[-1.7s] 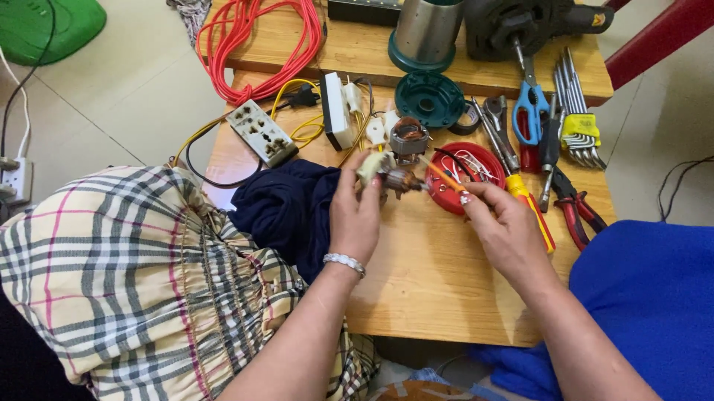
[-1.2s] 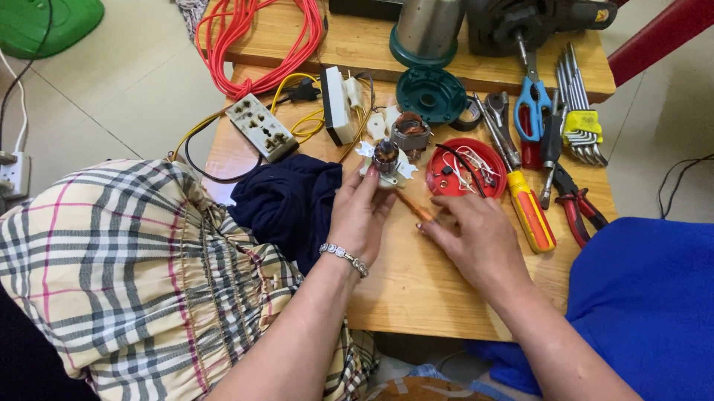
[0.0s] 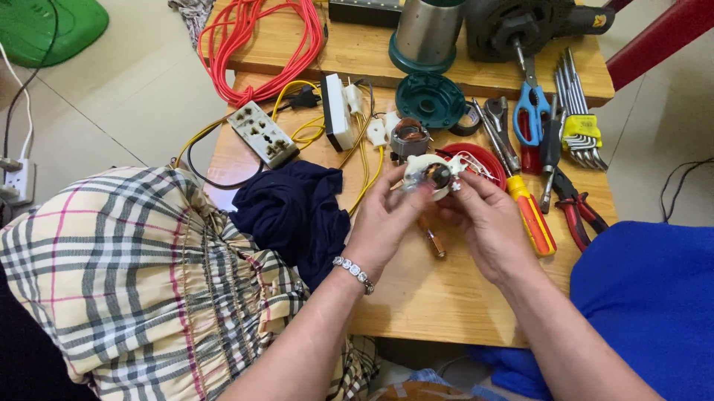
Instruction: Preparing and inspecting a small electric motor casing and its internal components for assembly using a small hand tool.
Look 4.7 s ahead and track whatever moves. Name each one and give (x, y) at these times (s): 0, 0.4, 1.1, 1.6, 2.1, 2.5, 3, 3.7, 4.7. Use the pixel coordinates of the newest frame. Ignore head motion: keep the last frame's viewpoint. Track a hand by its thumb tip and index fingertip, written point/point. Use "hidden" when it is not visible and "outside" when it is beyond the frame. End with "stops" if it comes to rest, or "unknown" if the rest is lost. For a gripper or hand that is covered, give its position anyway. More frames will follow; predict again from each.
motor rotor with white end bracket: (432, 176) (423, 194) (418, 200) (405, 198) (392, 188) (397, 191) stops
left hand: (433, 195)/(412, 168) (407, 173)/(410, 166) (409, 183)/(407, 177) (395, 184)/(386, 165) (374, 179)/(380, 173) (382, 183)/(382, 174) (382, 183)/(382, 175) (386, 179)/(386, 171) (386, 178)/(387, 170)
right hand: (455, 184)/(453, 173) (446, 185)/(442, 176) (464, 173)/(456, 176) (489, 191)/(488, 180) (506, 181)/(503, 175) (518, 193)/(495, 195) (527, 186)/(505, 185) (508, 190)/(482, 166) (482, 160)/(480, 155)

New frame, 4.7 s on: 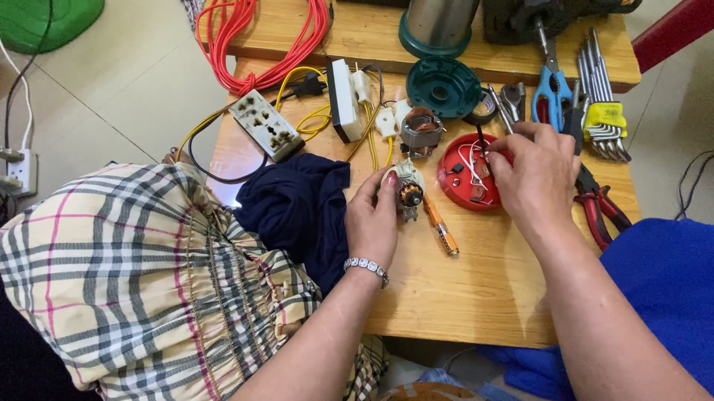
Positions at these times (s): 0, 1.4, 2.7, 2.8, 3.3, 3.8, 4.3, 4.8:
tiny dark motor part: hidden hidden (436, 168) (430, 170) (419, 170) stops
right hand: (494, 156)/(492, 151) (484, 159)/(480, 154) (448, 173)/(443, 159) (442, 176)/(437, 163) (425, 177)/(425, 166) (416, 179)/(418, 168) stops

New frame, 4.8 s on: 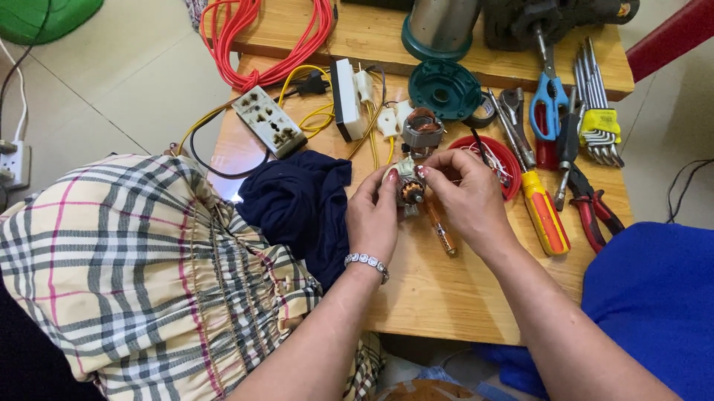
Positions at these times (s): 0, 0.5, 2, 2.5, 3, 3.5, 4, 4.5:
tiny dark motor part: (417, 167) hidden hidden hidden hidden (434, 196) stops
left hand: (396, 176)/(395, 168) (381, 172)/(385, 175) (387, 174)/(389, 176) stops
right hand: (422, 176)/(423, 170) (440, 185)/(440, 171) (435, 198)/(436, 193) (432, 195)/(435, 191) (433, 199)/(435, 195) (443, 195)/(445, 190) (442, 201)/(443, 197) (441, 199)/(443, 191)

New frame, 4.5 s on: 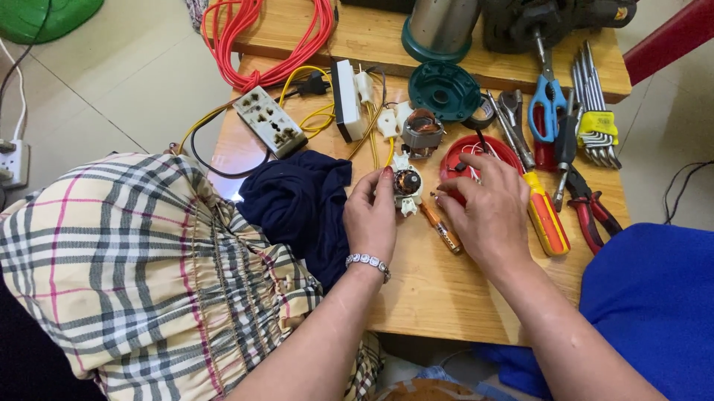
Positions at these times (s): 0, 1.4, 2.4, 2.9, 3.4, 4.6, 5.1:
tiny dark motor part: (433, 194) hidden hidden hidden hidden (428, 174) (423, 173)
right hand: (441, 199)/(443, 191) (441, 198)/(442, 194) (440, 194)/(439, 189) (430, 196)/(429, 185) (428, 198)/(428, 193) (438, 180)/(438, 172) (431, 180)/(432, 172)

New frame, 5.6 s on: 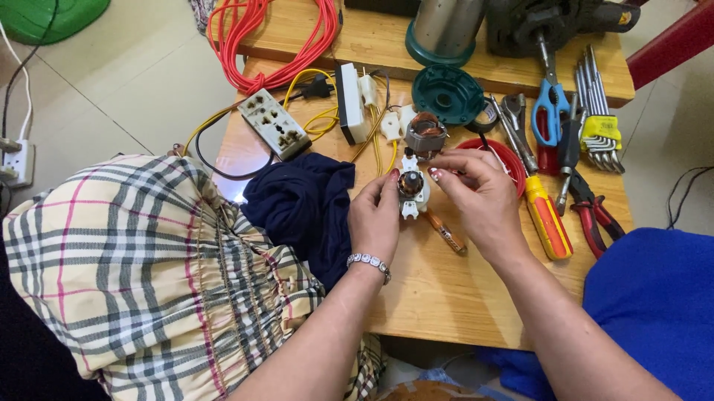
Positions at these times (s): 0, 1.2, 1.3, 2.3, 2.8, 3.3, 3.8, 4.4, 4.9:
tiny dark motor part: (428, 169) (440, 175) (443, 175) (432, 185) (437, 180) (433, 182) (437, 178) (429, 183) (430, 183)
left hand: (397, 177)/(398, 179) (402, 184)/(407, 186) (408, 187)/(412, 186) (400, 184)/(401, 186) (396, 185)/(398, 184) (397, 184)/(400, 185) (403, 183)/(405, 181) (401, 184)/(404, 183) (408, 183)/(409, 181)
right hand: (435, 179)/(431, 164) (451, 181)/(449, 168) (454, 181)/(447, 159) (440, 193)/(441, 185) (445, 189)/(446, 181) (441, 190)/(440, 184) (443, 185)/(441, 181) (436, 192)/(436, 185) (436, 189)/(435, 183)

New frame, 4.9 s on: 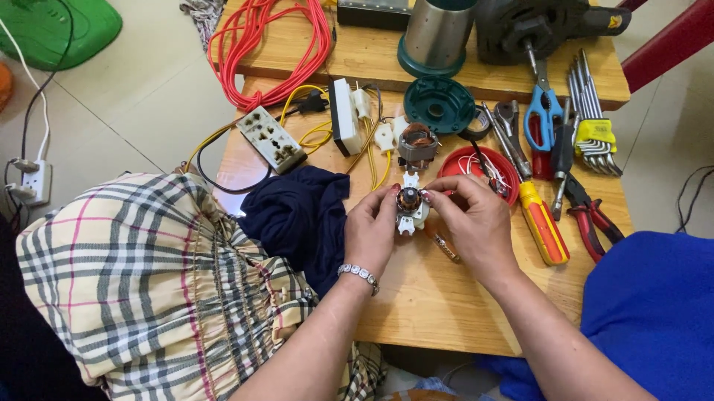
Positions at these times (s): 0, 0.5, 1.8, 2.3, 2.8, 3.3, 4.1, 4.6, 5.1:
motor rotor with white end bracket: (411, 203) (412, 201) (395, 196) stops
left hand: (401, 192)/(403, 190) (393, 192)/(397, 191) (367, 175)/(384, 184) (359, 172)/(384, 179) stops
right hand: (428, 197)/(426, 191) (429, 194)/(428, 188) (419, 187)/(420, 182) (417, 188)/(422, 182) (415, 188)/(420, 182) (419, 189)/(421, 184) stops

